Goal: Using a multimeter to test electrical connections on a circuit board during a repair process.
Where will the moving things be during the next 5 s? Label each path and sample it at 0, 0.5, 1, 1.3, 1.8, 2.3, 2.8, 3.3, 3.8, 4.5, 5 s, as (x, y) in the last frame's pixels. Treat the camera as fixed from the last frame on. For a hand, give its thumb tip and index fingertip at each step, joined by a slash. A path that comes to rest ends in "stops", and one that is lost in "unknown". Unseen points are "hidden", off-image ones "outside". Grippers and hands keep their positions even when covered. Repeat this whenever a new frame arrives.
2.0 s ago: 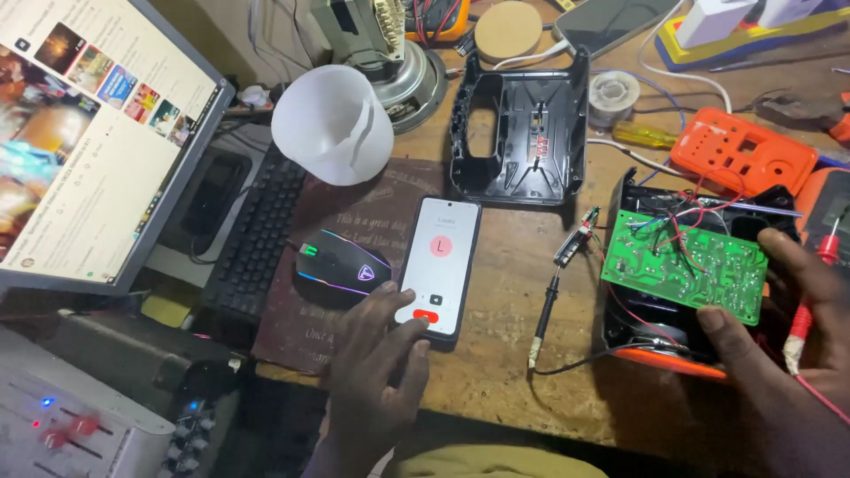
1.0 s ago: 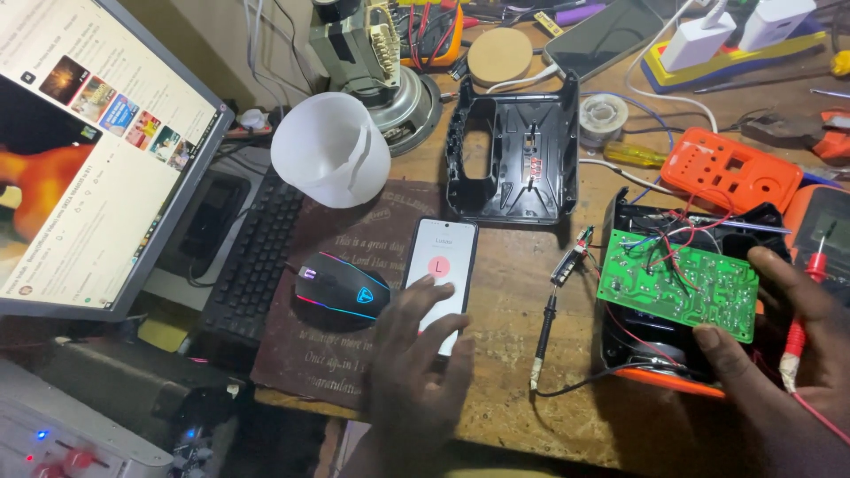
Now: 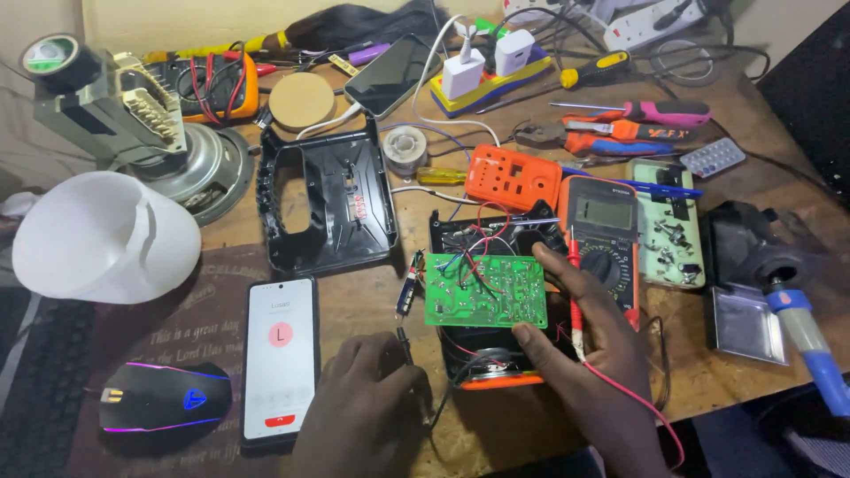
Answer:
red multimeter probe: (575, 295) (589, 303) (600, 322) (586, 345) (565, 370) (560, 358) (564, 365) (563, 359) (568, 360) (587, 294) (587, 303)
black multimeter probe: (405, 348) (404, 353) (423, 333) (420, 319) (427, 330) (430, 331) (430, 330) (430, 332) (434, 333) (427, 361) (465, 312)
green circuit board: (486, 291) (489, 293) (483, 292) (478, 286) (475, 285) (471, 279) (477, 280) (478, 278) (481, 282) (486, 297) (491, 297)
black and orange radio housing: (494, 305) (498, 310) (493, 305) (487, 298) (483, 295) (479, 288) (485, 288) (488, 286) (492, 292) (500, 317) (497, 312)
left hand: (419, 415)/(420, 387) (419, 366)/(437, 344) (469, 325)/(477, 310) (448, 319)/(458, 313) (453, 328)/(466, 321) (454, 326)/(470, 323) (456, 324)/(468, 318) (460, 323)/(471, 317) (461, 326)/(470, 320) (462, 342)/(475, 330) (497, 310)/(496, 289)
right hand: (518, 328)/(540, 255) (530, 331)/(547, 255) (548, 342)/(558, 277) (564, 348)/(559, 300) (537, 349)/(522, 335) (530, 332)/(523, 331) (537, 337)/(528, 333) (535, 334)/(529, 329) (540, 333)/(529, 333) (536, 299)/(536, 246) (536, 305)/(541, 254)

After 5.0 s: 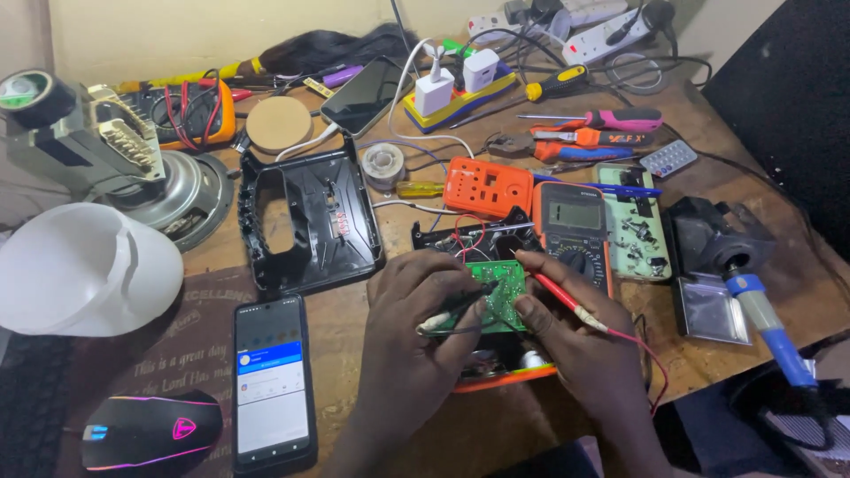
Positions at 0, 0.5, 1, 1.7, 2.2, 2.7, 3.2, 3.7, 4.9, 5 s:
red multimeter probe: (562, 296) (557, 297) (554, 341) (547, 348) (560, 343) (597, 349) (565, 362) (558, 369) (547, 368) (546, 367)
black multimeter probe: (453, 311) (422, 294) (421, 297) (430, 302) stops
left hand: (482, 306)/(479, 288) (456, 288)/(465, 273) (456, 290)/(465, 285) (461, 296)/(470, 288) (466, 297)/(474, 289) (463, 300)/(471, 288) (464, 295)/(472, 288) (462, 297)/(471, 288) stops
right hand: (517, 302)/(517, 256) (518, 298)/(520, 252) (531, 330)/(525, 312) (531, 326)/(518, 320) (538, 317)/(523, 316) (567, 322)/(552, 314) (525, 333)/(523, 333) (524, 334)/(524, 337) (517, 334)/(514, 335) (516, 334)/(517, 333)

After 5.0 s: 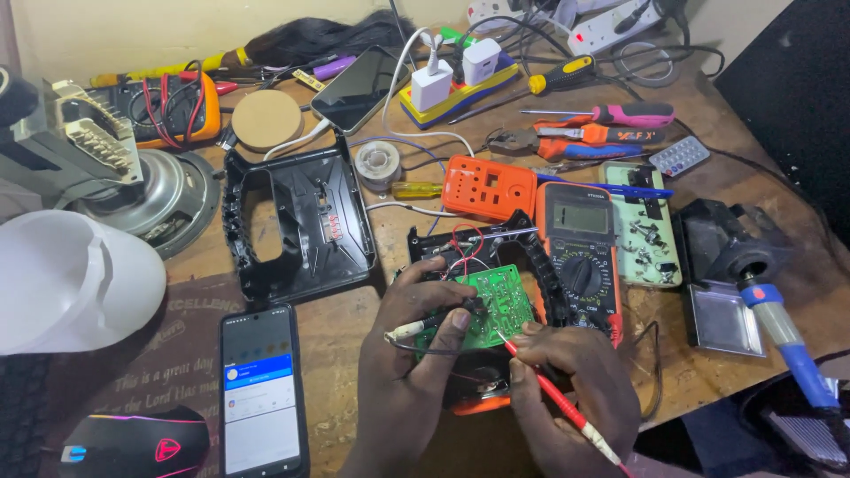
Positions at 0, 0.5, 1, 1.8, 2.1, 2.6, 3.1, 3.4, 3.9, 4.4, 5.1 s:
red multimeter probe: (554, 396) (561, 368) (553, 365) (554, 362) (555, 362) stops
right hand: (521, 357)/(522, 357) (516, 330)/(516, 326) stops

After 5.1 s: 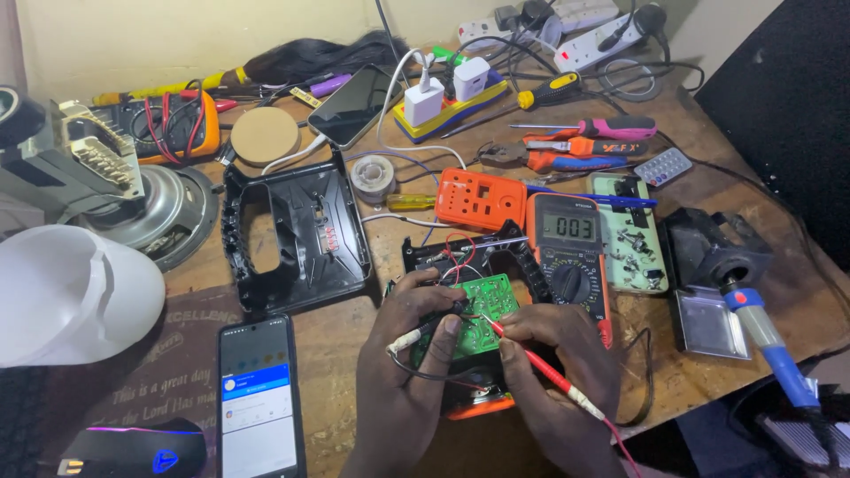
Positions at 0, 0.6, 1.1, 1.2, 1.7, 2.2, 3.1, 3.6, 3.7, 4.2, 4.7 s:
red multimeter probe: (546, 369) (590, 348) (579, 352) (580, 352) (581, 354) (578, 357) (581, 354) (582, 352) (587, 343) (582, 334) (581, 335)
black multimeter probe: (425, 329) (443, 333) (453, 340) stops
left hand: (452, 319)/(460, 305) (473, 327)/(473, 310) (483, 330)/(487, 308) (483, 330)/(488, 307) (481, 329)/(484, 308) (478, 330)/(483, 308) (484, 329)/(488, 308) stops
right hand: (507, 339)/(506, 331) (549, 328)/(551, 313) (542, 327)/(543, 326) (542, 324)/(544, 328) (544, 327)/(545, 327) (543, 330)/(548, 328) (549, 327)/(549, 324) (552, 326)/(551, 323) (559, 316)/(559, 317) (550, 311)/(545, 308) (549, 313)/(545, 310)

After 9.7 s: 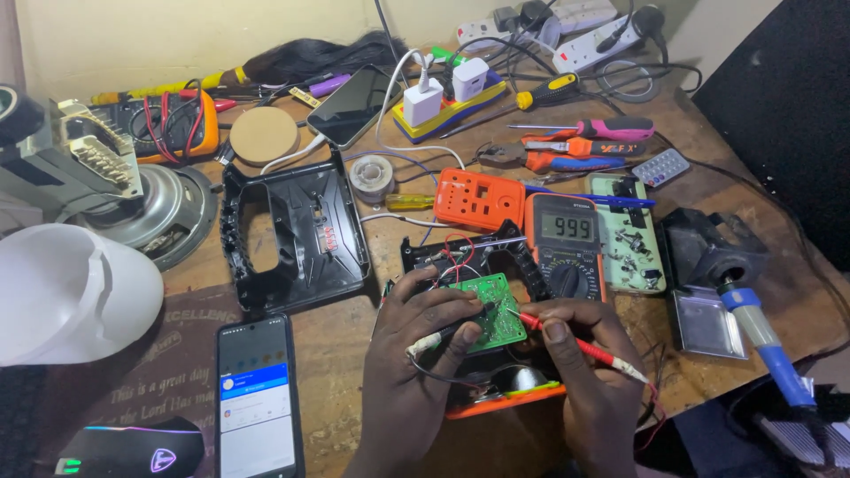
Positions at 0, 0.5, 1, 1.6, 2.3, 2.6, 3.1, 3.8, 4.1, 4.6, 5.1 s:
left hand: (476, 326)/(483, 311) (476, 326)/(483, 311) (474, 326)/(482, 311) (467, 331)/(474, 318) (471, 334)/(476, 330) stops

